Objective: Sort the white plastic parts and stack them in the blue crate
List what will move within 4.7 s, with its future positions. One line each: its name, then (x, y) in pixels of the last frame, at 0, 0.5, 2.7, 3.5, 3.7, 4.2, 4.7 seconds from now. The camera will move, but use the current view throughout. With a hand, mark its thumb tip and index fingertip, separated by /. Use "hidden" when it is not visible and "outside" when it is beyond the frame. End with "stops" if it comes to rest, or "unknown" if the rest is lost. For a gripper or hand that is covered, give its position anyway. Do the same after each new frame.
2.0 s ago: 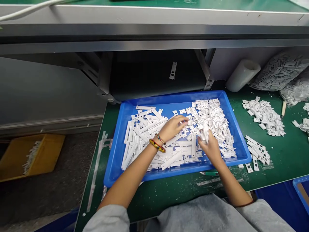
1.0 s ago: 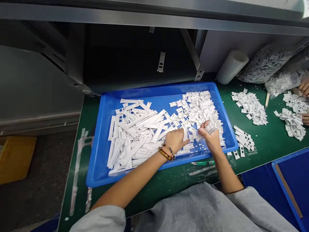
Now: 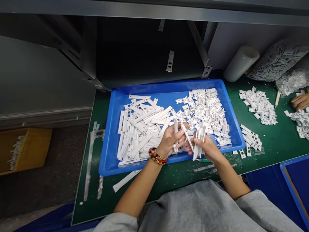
bunch of white plastic strips: (199, 140) (207, 142) (218, 129) (203, 123) (203, 124) (201, 133) (225, 122)
white slotted plastic strip: (170, 61) (170, 61) (170, 61) (170, 61) (170, 61) (170, 61) (176, 83)
left hand: (185, 130)/(188, 129) (182, 134)/(182, 124) (181, 121)/(181, 119) (190, 129)/(187, 125) (188, 126)/(189, 129) (193, 128)/(194, 132) (185, 94)/(189, 95)
right hand: (193, 139)/(194, 138) (192, 142)/(197, 143) (203, 127)/(203, 126) (194, 124)/(193, 123) (196, 126)/(195, 126) (188, 140)/(190, 133) (215, 118)/(217, 120)

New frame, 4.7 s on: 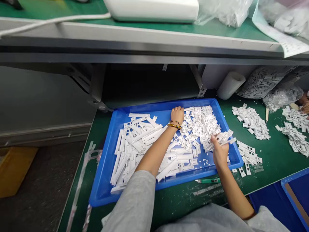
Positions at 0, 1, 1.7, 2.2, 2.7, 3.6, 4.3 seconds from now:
bunch of white plastic strips: (222, 140) (207, 151) (261, 157) (214, 145) (189, 139) (201, 152) (194, 132)
white slotted plastic strip: (186, 125) (190, 158) hidden hidden hidden hidden hidden
left hand: (184, 112)/(187, 112) (194, 159)/(191, 159) (180, 154)/(180, 152) (171, 153)/(173, 150) (169, 139)/(175, 135) (177, 150)/(179, 152) (166, 130)/(168, 129)
right hand: (212, 136)/(215, 137) (196, 152)/(193, 145) (244, 153)/(243, 147) unknown

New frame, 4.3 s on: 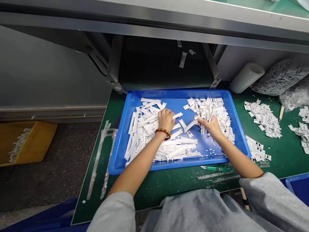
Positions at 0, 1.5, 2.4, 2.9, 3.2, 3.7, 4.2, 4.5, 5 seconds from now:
bunch of white plastic strips: (204, 121) (199, 126) hidden hidden hidden (186, 191) (185, 176) (187, 176) (185, 174)
white slotted plastic strip: (186, 128) (186, 128) (186, 128) (186, 128) (186, 128) (186, 128) (181, 123) (180, 125) (178, 130)
left hand: (175, 117)/(177, 116) (193, 129)/(192, 117) unknown
right hand: (199, 119)/(198, 119) (193, 123)/(194, 120) unknown

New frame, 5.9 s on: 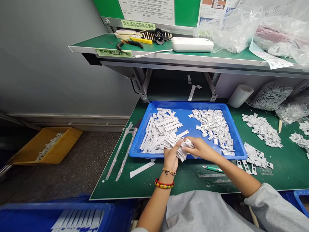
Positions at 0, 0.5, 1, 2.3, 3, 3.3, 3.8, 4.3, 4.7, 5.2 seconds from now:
bunch of white plastic strips: (182, 150) (181, 178) (182, 171) (183, 172) (177, 160) (179, 164) (184, 176) (167, 163) (183, 169) (182, 174)
left hand: (182, 139)/(176, 134) (183, 172)/(181, 170) (184, 171)/(184, 167) (184, 171)/(184, 167) (186, 158)/(180, 158) (188, 162)/(180, 159) (186, 177)/(186, 169) (176, 160)/(171, 157) (191, 171)/(181, 164) (184, 174)/(182, 167)
right hand: (184, 148)/(186, 147) (191, 141)/(192, 146) (195, 141)/(193, 144) (177, 108)/(181, 113) (191, 160)/(188, 161) (189, 174)/(183, 163) (187, 134)/(183, 134) (189, 154)/(185, 154) (191, 178)/(189, 175) (190, 120)/(189, 116)

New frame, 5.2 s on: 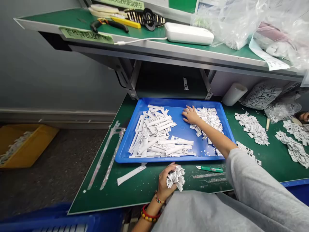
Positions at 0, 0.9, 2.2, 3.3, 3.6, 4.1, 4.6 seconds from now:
bunch of white plastic strips: (176, 177) (174, 173) (181, 177) (173, 198) (171, 198) (169, 199) (170, 201)
green craft knife: (210, 169) (210, 169) (205, 170) (183, 186) (185, 174) (175, 185) (172, 184)
left hand: (178, 177)/(176, 170) (175, 174)/(173, 165) (184, 179)/(179, 173) (175, 200)/(172, 191) (174, 199)/(170, 191) (171, 199)/(167, 190) (170, 200)/(166, 189)
right hand: (184, 119)/(183, 115) (196, 132)/(192, 125) (210, 170)/(207, 168) (201, 192)/(193, 186) (197, 176)/(194, 172) (189, 186)/(190, 190) (183, 191)/(186, 192)

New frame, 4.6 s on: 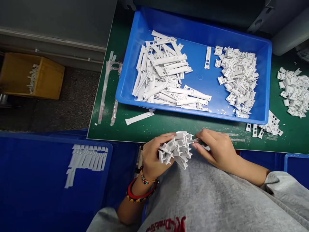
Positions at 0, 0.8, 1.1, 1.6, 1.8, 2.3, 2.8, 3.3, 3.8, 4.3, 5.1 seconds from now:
bunch of white plastic strips: (177, 149) (177, 148) (172, 146) (174, 149) (181, 153) (165, 138) (140, 142) (144, 140) (135, 138) (152, 138) (167, 136)
green craft knife: (199, 140) (195, 136) (199, 133) (210, 129) (207, 121) (199, 127) (170, 127) (164, 121) (153, 120) (186, 128) (193, 139)
white plastic strip: hidden hidden hidden hidden hidden (183, 135) (154, 123) (148, 119) (143, 118) (141, 120) (141, 120)
left hand: (177, 147)/(174, 138) (174, 148)/(172, 139) (173, 147)/(168, 140) (172, 149)/(170, 141) (181, 150)/(177, 144) (175, 134)/(172, 132) (149, 135)/(145, 133) (153, 135)/(146, 132) (144, 131)/(137, 128) (165, 137)/(160, 136) (181, 138)/(177, 139)
right hand: (194, 144)/(196, 144) (192, 138)/(196, 144) (197, 137)/(194, 139) (199, 133)/(187, 128) (196, 125)/(188, 120) (186, 128)/(184, 123) (166, 127)/(164, 123) (162, 122)/(160, 114) (155, 119)/(151, 108) (182, 133)/(179, 136) (193, 143)/(184, 141)

